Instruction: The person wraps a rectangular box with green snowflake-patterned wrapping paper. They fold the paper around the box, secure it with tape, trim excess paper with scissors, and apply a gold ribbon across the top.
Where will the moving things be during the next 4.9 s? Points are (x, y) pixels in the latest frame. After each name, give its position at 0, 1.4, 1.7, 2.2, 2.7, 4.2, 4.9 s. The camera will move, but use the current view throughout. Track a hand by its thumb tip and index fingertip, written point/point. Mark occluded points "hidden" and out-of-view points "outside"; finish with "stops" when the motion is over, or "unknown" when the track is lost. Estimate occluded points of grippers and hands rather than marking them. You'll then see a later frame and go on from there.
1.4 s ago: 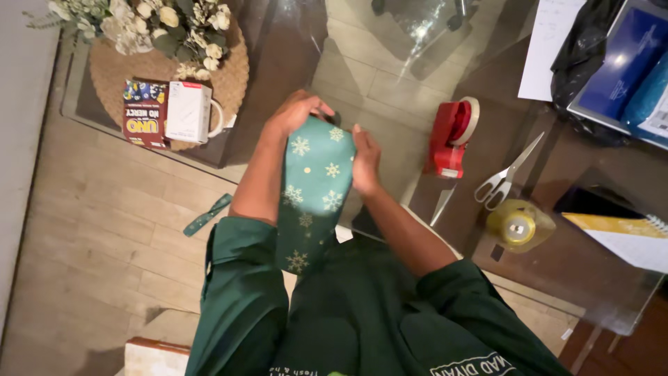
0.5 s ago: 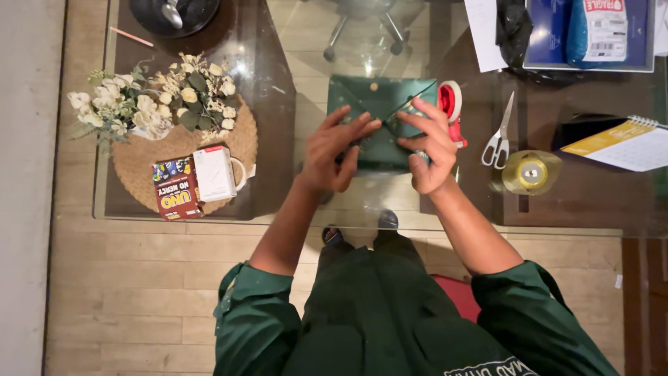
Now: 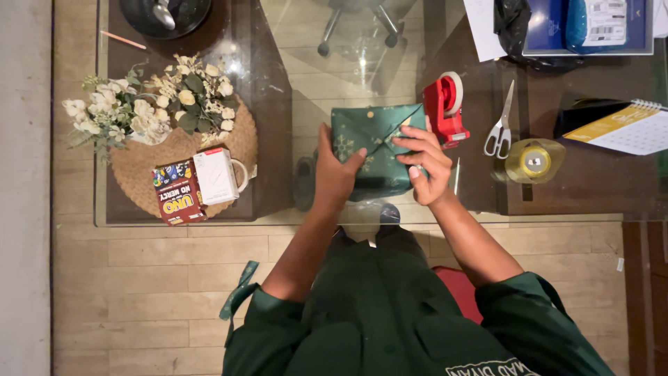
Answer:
box in green snowflake wrapping paper: (378, 149) (368, 106) (371, 109) (372, 111) (373, 97) (361, 85) (357, 90)
left hand: (364, 148)/(323, 117) (369, 154)/(329, 128) (372, 166)/(344, 141) (370, 166)/(353, 146) (362, 140)/(372, 117) (369, 142)/(371, 104) (374, 141)/(370, 105)
right hand: (412, 164)/(402, 159) (376, 155)/(420, 123) (374, 166)/(412, 141) (378, 169)/(401, 146) (378, 155)/(409, 131) (438, 143)/(444, 135) (440, 127)/(438, 132)

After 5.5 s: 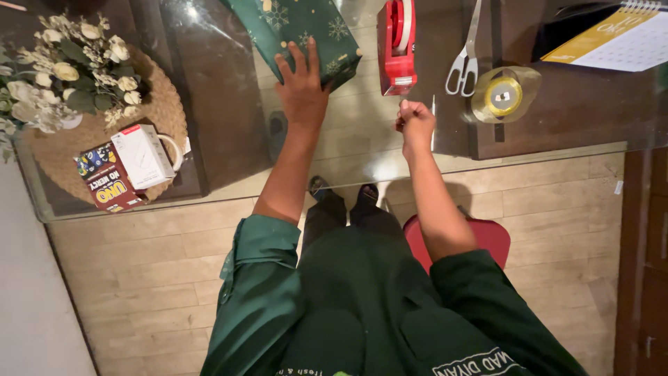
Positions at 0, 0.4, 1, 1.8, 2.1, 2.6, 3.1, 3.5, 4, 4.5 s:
box in green snowflake wrapping paper: (303, 31) (306, 40) (312, 44) (312, 43) (313, 43) (314, 43) (314, 42) (313, 41) (313, 39) (312, 35)
right hand: (404, 103)/(402, 109) (382, 102)/(382, 103) (340, 85)/(342, 88) (341, 85)/(344, 91) (343, 92)/(346, 90) (345, 89)/(348, 87) (344, 85)/(355, 88) (340, 86)/(354, 95) (342, 86)/(347, 91) (337, 98)/(339, 89)

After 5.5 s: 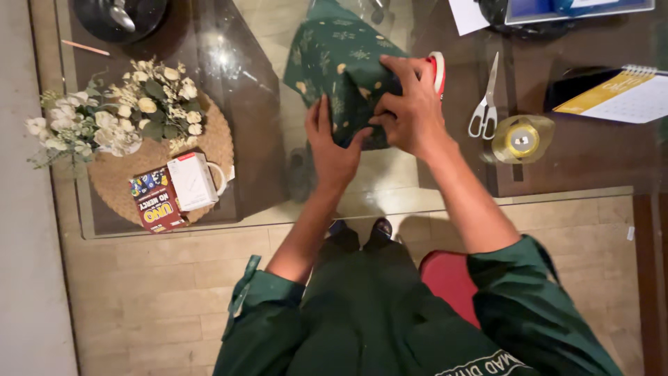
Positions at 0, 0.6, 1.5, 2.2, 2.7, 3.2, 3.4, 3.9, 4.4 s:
box in green snowflake wrapping paper: (350, 81) (360, 99) (354, 89) (353, 96) (351, 104) (352, 106) (353, 107) (352, 113) (352, 115)
red tape dispenser: (435, 81) (435, 81) (435, 81) (435, 81) (435, 81) (435, 81) (435, 81) (435, 81) (420, 119)
left hand: (367, 132)/(324, 98) (388, 150)/(352, 104) (366, 164)/(374, 143) (373, 163)/(376, 144) (374, 157)/(377, 142) (374, 153)/(377, 132) (374, 152)/(377, 132) (371, 154)/(376, 137) (371, 156)/(375, 138)
right hand: (380, 122)/(385, 113) (392, 143)/(394, 138) (390, 177)/(383, 170) (388, 172)/(386, 168) (382, 155)/(379, 147) (383, 150)/(396, 142) (382, 152)/(398, 135) (436, 116)/(430, 119) (431, 123)/(428, 127)

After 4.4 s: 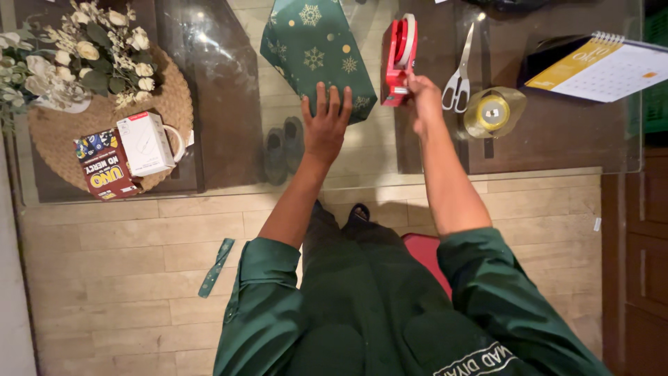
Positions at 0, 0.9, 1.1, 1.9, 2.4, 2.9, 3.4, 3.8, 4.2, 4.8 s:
left hand: (343, 111)/(347, 88) (338, 112)/(344, 88) (340, 113)/(345, 89) (340, 113)/(345, 89) (341, 113)/(345, 89) (344, 111)/(360, 91) (338, 113)/(354, 90) (341, 115)/(350, 92) (345, 118)/(352, 94) (349, 121)/(346, 94)
right hand: (412, 78)/(408, 83) (385, 106)/(385, 107) (371, 118)/(372, 119) (358, 138)/(360, 135) (371, 110)/(369, 117) (367, 107)/(367, 117) (373, 101)/(370, 109) (356, 130)/(353, 131) (350, 119)/(350, 127) (351, 119)/(350, 123)

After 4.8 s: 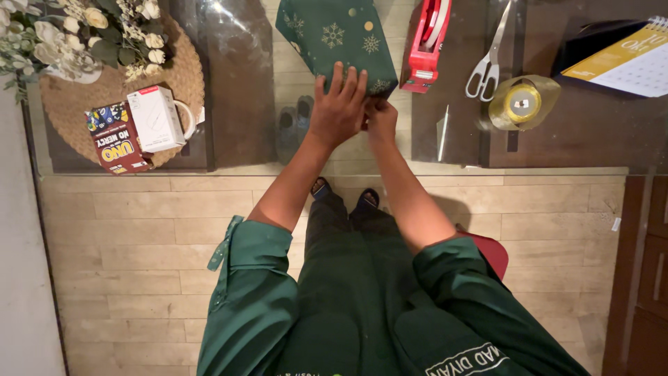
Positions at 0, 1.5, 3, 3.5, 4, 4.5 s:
box in green snowflake wrapping paper: (337, 40) (330, 42) (334, 43) (329, 42) (323, 26) (366, 18)
left hand: (363, 101)/(362, 72) (353, 99)/(356, 71) (355, 97)/(364, 69) (354, 93)/(359, 71) (344, 81)/(315, 48) (369, 101)/(360, 64)
right hand: (366, 100)/(364, 103) (363, 111)/(360, 106) (365, 102)/(382, 108) (362, 98)/(384, 80) (380, 95)/(384, 72) (404, 79)/(398, 61)

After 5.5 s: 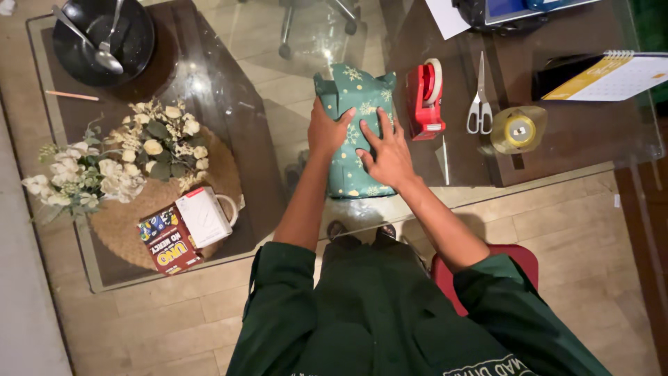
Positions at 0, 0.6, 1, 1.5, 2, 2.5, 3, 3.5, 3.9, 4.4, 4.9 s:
box in green snowflake wrapping paper: (358, 134) (361, 134) (363, 140) (366, 149) (369, 100) (365, 119) (363, 117) (362, 118) (365, 118) stops
left hand: (354, 112)/(321, 92) (342, 112)/(314, 83) (352, 112)/(340, 92) (359, 112)/(343, 98) (358, 131)/(342, 130) (345, 144)/(310, 127) (344, 142)/(318, 122) (339, 142)/(314, 119) (341, 144)/(313, 120) (336, 143)/(311, 117) (333, 137)/(317, 107)
right hand: (361, 152)/(363, 123) (366, 106)/(362, 85) (358, 98)/(358, 96) (391, 95)/(396, 92) (389, 123)/(398, 105) (376, 137)/(395, 120) (390, 127)/(402, 109) (391, 125)/(404, 110) (400, 116)/(410, 95) (404, 118)/(406, 108) (389, 148)/(409, 115)

